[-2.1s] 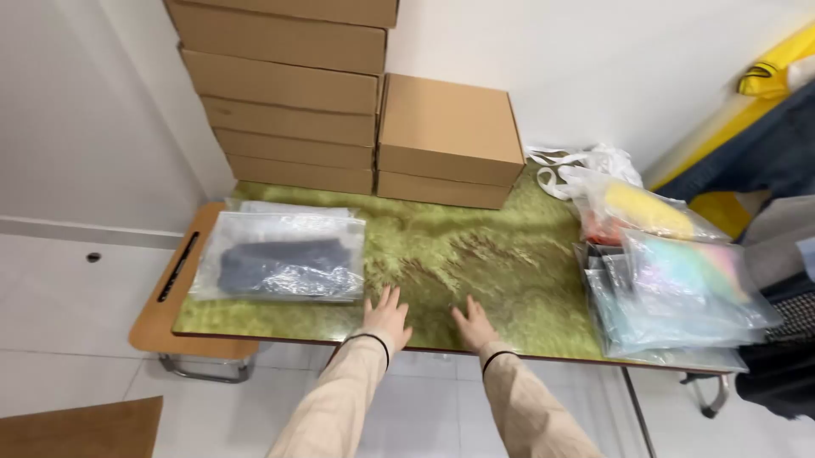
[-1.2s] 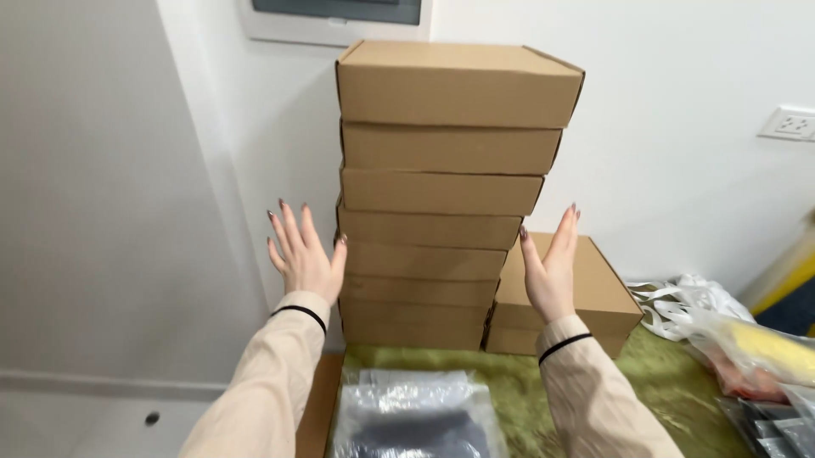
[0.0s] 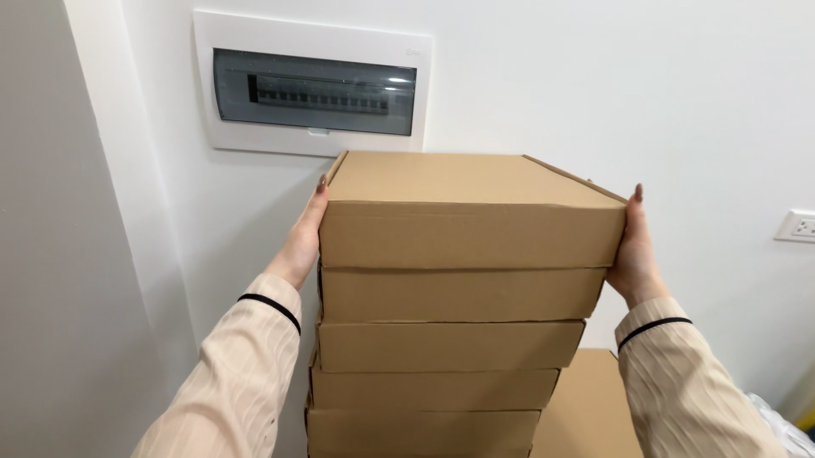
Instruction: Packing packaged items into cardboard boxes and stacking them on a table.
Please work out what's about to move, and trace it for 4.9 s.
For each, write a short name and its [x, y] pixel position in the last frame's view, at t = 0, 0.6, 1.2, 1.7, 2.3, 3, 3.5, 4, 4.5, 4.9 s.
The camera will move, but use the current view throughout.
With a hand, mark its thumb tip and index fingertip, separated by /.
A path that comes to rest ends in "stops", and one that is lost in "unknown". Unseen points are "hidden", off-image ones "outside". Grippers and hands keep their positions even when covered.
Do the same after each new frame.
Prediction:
brown cardboard mailer box: [471, 211] [477, 215] [489, 283] [505, 442] outside outside outside outside outside outside
left hand: [331, 177]/[337, 174] [338, 171]/[346, 165] [314, 262]/[322, 234] outside/[227, 354] outside outside outside outside outside outside
right hand: [634, 184]/[593, 185] [636, 174]/[585, 177] [672, 237]/[631, 223] outside/[745, 334] outside outside outside outside outside outside

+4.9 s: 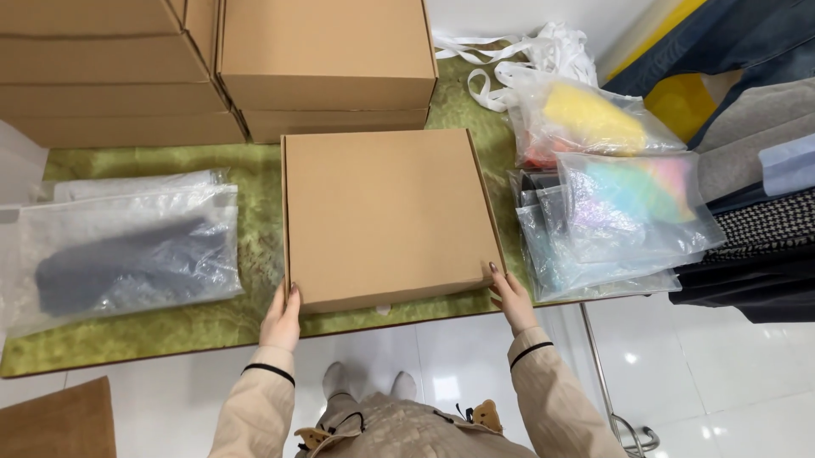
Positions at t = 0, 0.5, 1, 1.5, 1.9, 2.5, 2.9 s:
brown cardboard mailer box: [388, 216] [385, 237] [392, 229] [387, 155] [383, 162] [373, 155] [355, 150]
left hand: [297, 284]/[284, 279] [298, 280]/[276, 305] [286, 253]/[265, 270] [263, 96]/[201, 63] [250, 96]/[237, 107] [263, 88]/[221, 56] [162, 239]/[151, 230]
right hand: [488, 263]/[505, 274] [487, 278]/[502, 278] [556, 227]/[552, 218] [481, 114]/[529, 73] [515, 111]/[515, 120] [483, 102]/[515, 78] [380, 188]/[389, 147]

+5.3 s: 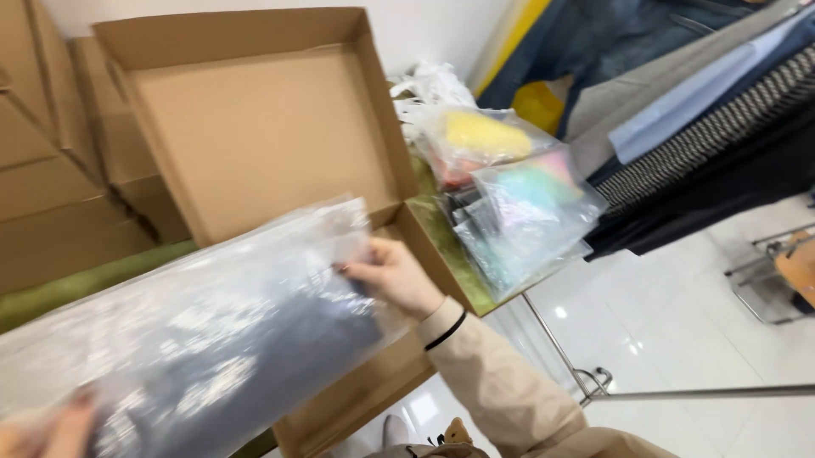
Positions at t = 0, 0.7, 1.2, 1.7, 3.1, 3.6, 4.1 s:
brown cardboard mailer box: [287, 210] [287, 210] [287, 210] [321, 236] [345, 261] [355, 297] [351, 307]
clear plastic bags of dark and white clothing: [216, 343] [352, 296] [356, 300] [359, 306] hidden hidden hidden
right hand: [336, 272]/[341, 267] [408, 264]/[430, 229] [403, 269]/[401, 251] [393, 153]/[400, 148] [454, 246]/[472, 204] [496, 311]/[476, 265] [455, 312]/[459, 266]

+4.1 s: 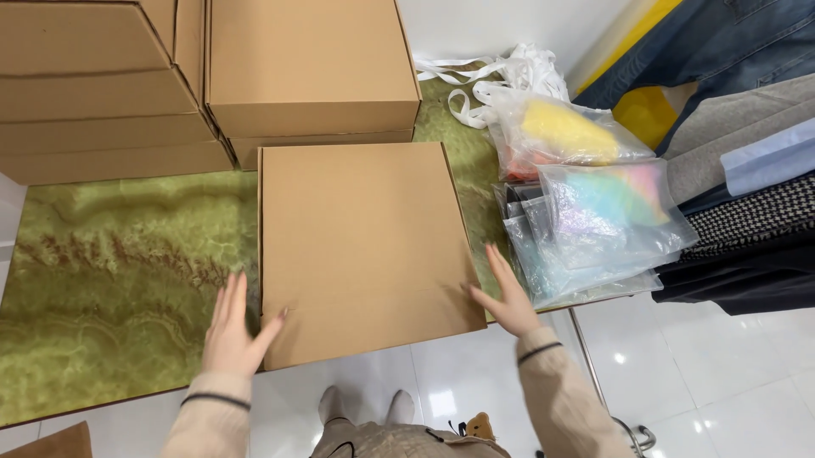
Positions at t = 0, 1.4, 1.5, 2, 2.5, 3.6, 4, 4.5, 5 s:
brown cardboard mailer box: [367, 252] [358, 195] [359, 174] [360, 180] [361, 184] [360, 191] [354, 193] [350, 195] [365, 227]
left hand: [284, 315]/[243, 272] [148, 168]/[175, 159] [145, 144]/[171, 141] [195, 146]/[196, 158] [183, 151]/[188, 179] [166, 82]/[167, 60] [315, 133]/[306, 109] [266, 122]/[249, 134] [238, 189]/[224, 196]
right hand: [469, 289]/[488, 246] [544, 141]/[510, 142] [564, 114]/[513, 118] [500, 135]/[502, 143] [521, 130]/[523, 158] [529, 83]/[506, 102] [375, 137]/[372, 129] [414, 127]/[434, 131] [463, 182]/[490, 176]

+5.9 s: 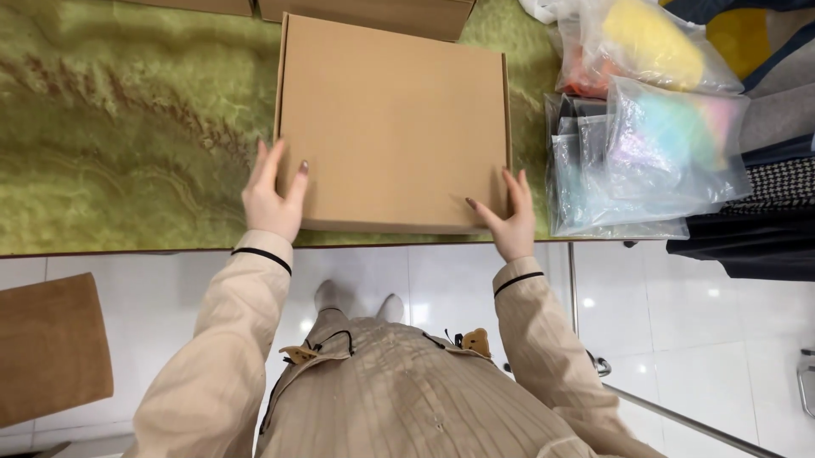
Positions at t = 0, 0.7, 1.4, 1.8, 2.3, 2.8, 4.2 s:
brown cardboard mailer box: [392, 127] [391, 130] [393, 141] [397, 166] [414, 166] [463, 51] outside
left hand: [307, 165]/[283, 140] [364, 136]/[345, 94] [317, 174]/[262, 132] [316, 195]/[281, 155] [296, 183]/[269, 132] [319, 73]/outside outside
right hand: [471, 203]/[506, 170] [411, 138]/[435, 103] [473, 184]/[489, 170] [494, 206]/[508, 188] [535, 210]/[539, 180] [607, 124]/[628, 87] outside

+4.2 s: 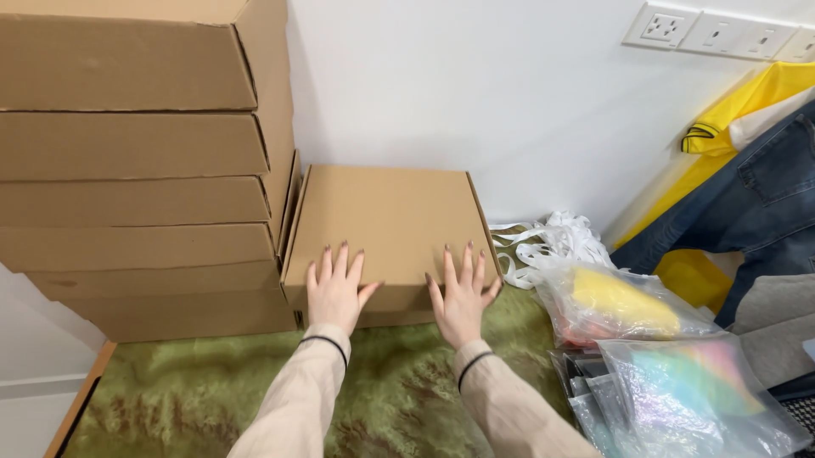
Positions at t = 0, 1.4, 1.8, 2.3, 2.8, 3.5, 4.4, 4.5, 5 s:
brown cardboard mailer box: [134, 57] [134, 57] [134, 57] [134, 57] [134, 57] [134, 57] [102, 44] [77, 56] [82, 74]
left hand: [378, 284]/[362, 252] [377, 357]/[350, 322] [371, 452]/[339, 411] outside outside outside outside outside outside
right hand: [429, 278]/[445, 249] [439, 348]/[449, 306] [443, 434]/[452, 384] outside outside [25, 205]/[133, 136] outside [103, 7]/outside outside/[192, 8]

